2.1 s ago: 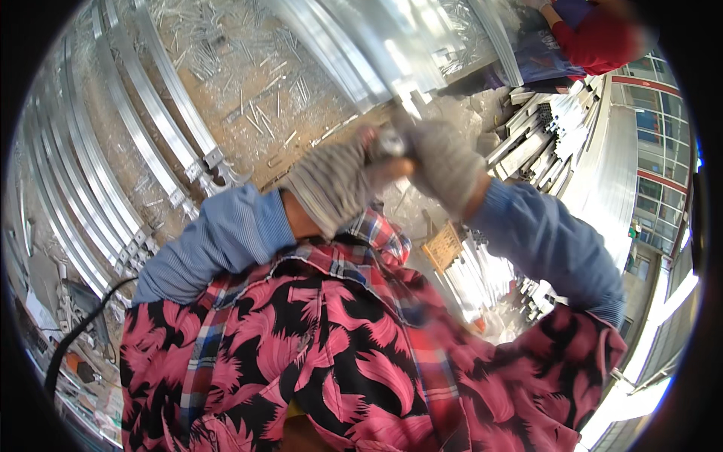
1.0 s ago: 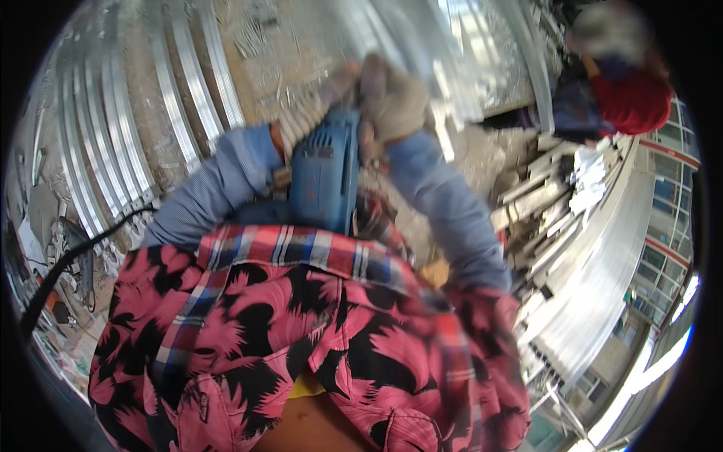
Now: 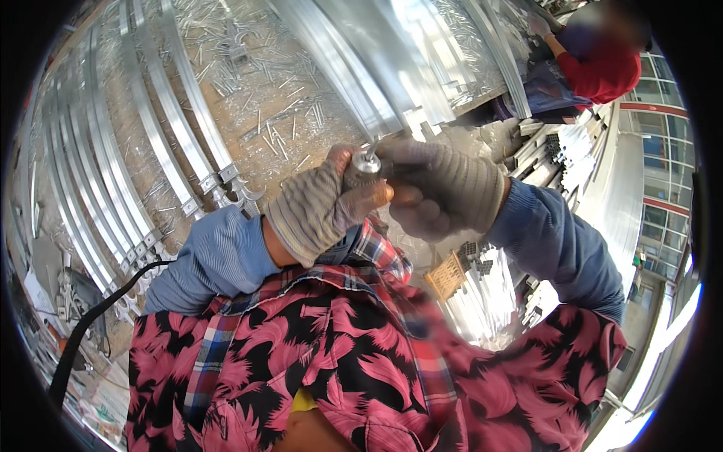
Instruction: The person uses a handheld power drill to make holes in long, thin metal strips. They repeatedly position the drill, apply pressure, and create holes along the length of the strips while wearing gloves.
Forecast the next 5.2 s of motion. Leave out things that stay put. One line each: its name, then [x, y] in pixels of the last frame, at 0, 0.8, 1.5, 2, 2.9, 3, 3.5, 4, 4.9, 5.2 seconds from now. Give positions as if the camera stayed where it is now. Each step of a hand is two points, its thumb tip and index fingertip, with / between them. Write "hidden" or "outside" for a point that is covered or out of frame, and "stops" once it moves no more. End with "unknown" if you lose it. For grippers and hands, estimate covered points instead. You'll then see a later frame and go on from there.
blue corded power drill: [352, 215] [323, 221] [303, 202] [291, 208] [286, 208] [289, 208] [291, 206] [296, 216] [289, 215] [288, 200]
T-shaped metal chuck key: [391, 171] hidden hidden [318, 107] [295, 102] [301, 102] [303, 102] [328, 119] [325, 117] hidden
thin metal drill bit: [373, 147] [343, 133] hidden hidden [356, 81] [365, 83] [369, 89] [330, 93] [293, 106] hidden
left hand: [381, 199]/[366, 163] [359, 171]/[353, 165] [312, 113]/[330, 138] [306, 121]/[325, 148] [286, 117]/[306, 139] [292, 117]/[311, 139] [295, 120]/[312, 140] [310, 145]/[323, 156] [314, 132]/[324, 153] [302, 122]/[312, 139]
right hand: [381, 142]/[415, 191] [346, 131]/[354, 161] [302, 91]/[325, 107] [317, 101]/[302, 106] [371, 80]/[359, 83] [377, 81]/[365, 83] [389, 108]/[379, 83] [346, 77]/[328, 76] [300, 82]/[289, 85] [403, 17]/[388, 17]

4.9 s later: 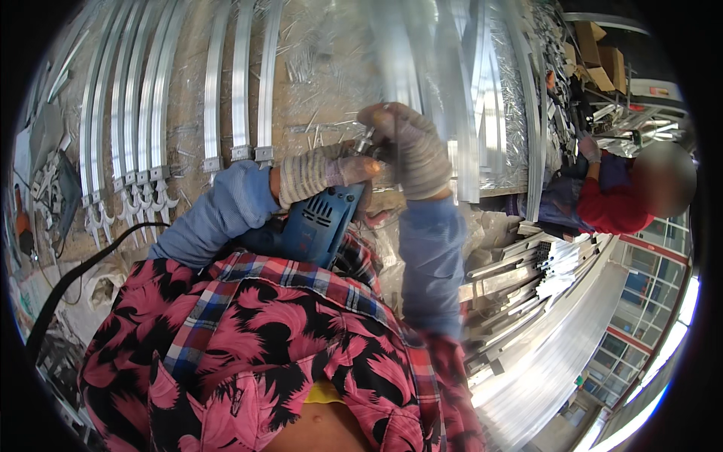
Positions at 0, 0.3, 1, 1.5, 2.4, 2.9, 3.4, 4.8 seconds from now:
blue corded power drill: [319, 224] [322, 210] [321, 204] [313, 205] [322, 224] [325, 225] [320, 223] [317, 216]
T-shaped metal chuck key: [390, 156] hidden hidden hidden [395, 170] [399, 169] [394, 168] [391, 140]
thin metal drill bit: [369, 133] hidden hidden hidden [377, 136] [374, 143] [364, 140] [362, 115]
left hand: [378, 166]/[371, 184] [367, 150]/[363, 167] [363, 134]/[356, 153] [353, 130]/[350, 150] [383, 182]/[386, 189] [390, 182]/[380, 198] [374, 178]/[380, 175] [369, 157]/[380, 158]
right hand: [389, 118]/[372, 112] [484, 101]/[471, 94] [535, 168]/[533, 162] [535, 162]/[530, 148] [402, 123]/[379, 117] [385, 132]/[369, 127] [388, 130]/[360, 115] [398, 94]/[359, 90]

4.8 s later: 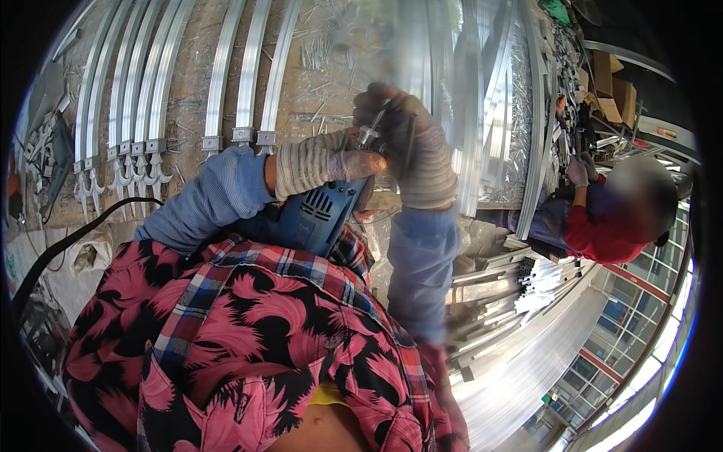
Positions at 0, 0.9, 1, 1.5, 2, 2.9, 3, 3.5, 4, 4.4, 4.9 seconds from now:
T-shaped metal chuck key: [402, 148] [400, 146] [400, 149] [405, 147] [408, 142] [400, 160] [397, 159] [381, 152] [364, 145] [380, 153] [399, 164]
thin metal drill bit: [377, 119] [374, 118] [376, 117] [381, 124] [377, 121] [376, 121] [377, 119] [368, 124] [353, 121] [371, 134] [374, 127]
left hand: [378, 163]/[387, 163] [384, 159]/[374, 184] [384, 159]/[373, 185] [370, 159]/[378, 178] [375, 141]/[382, 165] [366, 130]/[379, 171] [368, 130]/[378, 170] [363, 134]/[371, 169] [345, 128]/[359, 176] [370, 148]/[369, 167] [379, 166]/[379, 176]
right hand: [419, 105]/[377, 91] [427, 106]/[392, 94] [447, 117]/[412, 103] [403, 150]/[403, 163] [404, 137]/[390, 163] [394, 183]/[415, 130] [387, 171]/[404, 127] [366, 166]/[386, 157] [357, 159]/[367, 163] [384, 152]/[380, 159] [456, 126]/[418, 133]

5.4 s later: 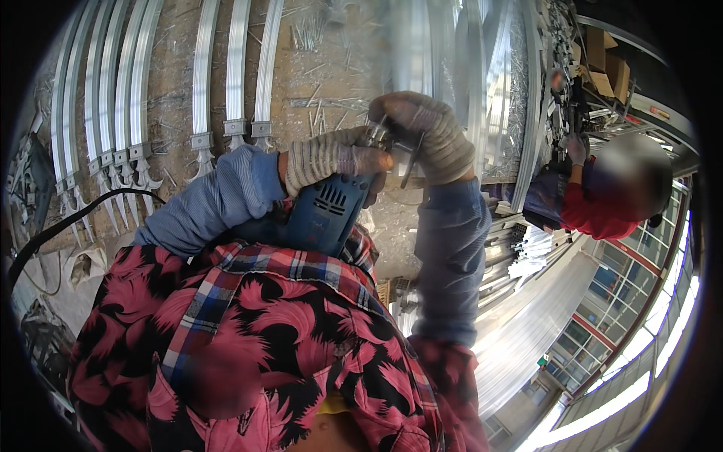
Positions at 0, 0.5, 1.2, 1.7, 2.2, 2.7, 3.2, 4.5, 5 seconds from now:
blue corded power drill: [328, 210] [327, 209] [328, 216] [325, 220] [330, 223] [326, 213] [333, 229] [335, 223] [327, 220]
T-shaped metal chuck key: [410, 153] [411, 155] [401, 155] [397, 153] [412, 172] [406, 159] [403, 164] [393, 196] [406, 162]
thin metal drill bit: [383, 121] [384, 119] [392, 121] [389, 123] [388, 137] [384, 120] [399, 135] [397, 137] [390, 127]
left hand: [391, 158]/[384, 172] [392, 161]/[382, 182] [393, 165]/[389, 175] [391, 171]/[393, 174] [395, 170]/[395, 178] [389, 158]/[385, 172] [399, 179]/[390, 165] [393, 144]/[394, 195] [384, 140]/[382, 169]
right hand: [399, 106]/[381, 103] [397, 102]/[384, 98] [413, 151]/[398, 165] [400, 156]/[381, 185] [400, 121]/[387, 119] [464, 123]/[440, 116] [403, 173]/[384, 187] [383, 154]/[401, 169] [388, 139]/[397, 174]

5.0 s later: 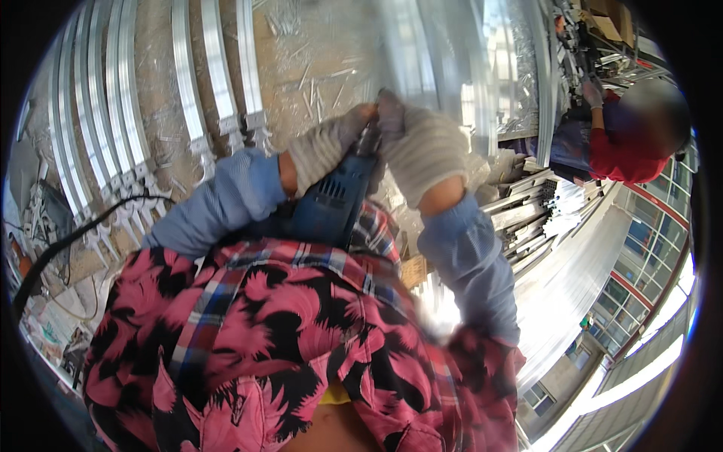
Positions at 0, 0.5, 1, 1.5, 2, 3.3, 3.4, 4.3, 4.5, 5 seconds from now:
blue corded power drill: [331, 200] [330, 196] [322, 193] [324, 190] [325, 200] [319, 194] [313, 200] [210, 239] [216, 254] [205, 341]
T-shaped metal chuck key: [409, 127] [417, 95] [384, 109] [406, 83] [406, 95] [402, 73] [407, 68] hidden hidden [260, 227]
thin metal drill bit: [377, 91] [372, 84] [362, 79] [360, 75] [362, 84] [350, 74] [351, 65] [105, 152] [108, 194] [124, 266]
left hand: [375, 106]/[385, 138] [376, 111]/[388, 139] [375, 122]/[379, 127] [375, 109]/[376, 114] [374, 121]/[373, 121] [363, 105]/[366, 116] [363, 102]/[373, 120] [95, 176]/[161, 203] [143, 247]/[193, 206] [151, 314]/[178, 269]
right hand: [382, 104]/[400, 141] [370, 112]/[388, 123] [380, 92]/[395, 99] [359, 86]/[370, 91] [368, 93]/[370, 89] [370, 70]/[371, 73] [379, 63]/[382, 67] [229, 210]/[218, 193] [228, 210]/[208, 199] [253, 209]/[248, 194]

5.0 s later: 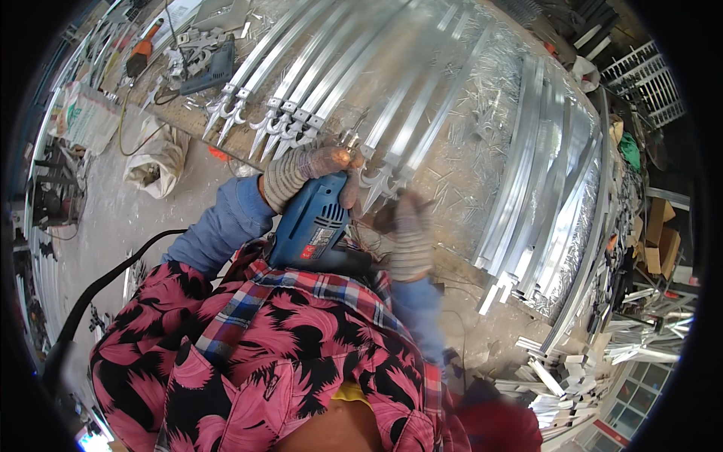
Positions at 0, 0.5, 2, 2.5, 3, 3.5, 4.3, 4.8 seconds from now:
blue corded power drill: [312, 220] [313, 195] [316, 174] [318, 191] [316, 133] [315, 133] [308, 135] [309, 127]
T-shaped metal chuck key: [387, 215] [417, 152] [406, 147] [419, 166] [412, 103] hidden hidden hidden
thin metal drill bit: [360, 122] [370, 114] [408, 129] [410, 142] [408, 86] hidden hidden hidden
left hand: [342, 154]/[362, 167] [340, 122]/[361, 154] [376, 138]/[385, 167] [377, 162]/[384, 160] [383, 82]/[397, 119] [389, 107]/[398, 137] [393, 90]/[389, 139] [388, 84]/[384, 136]
right hand: [401, 199]/[398, 192] [421, 143]/[414, 138] [395, 119]/[382, 148] [384, 148]/[386, 163] [394, 119]/[435, 100] [379, 115]/[394, 113] [403, 118]/[414, 100] [395, 113]/[421, 83]

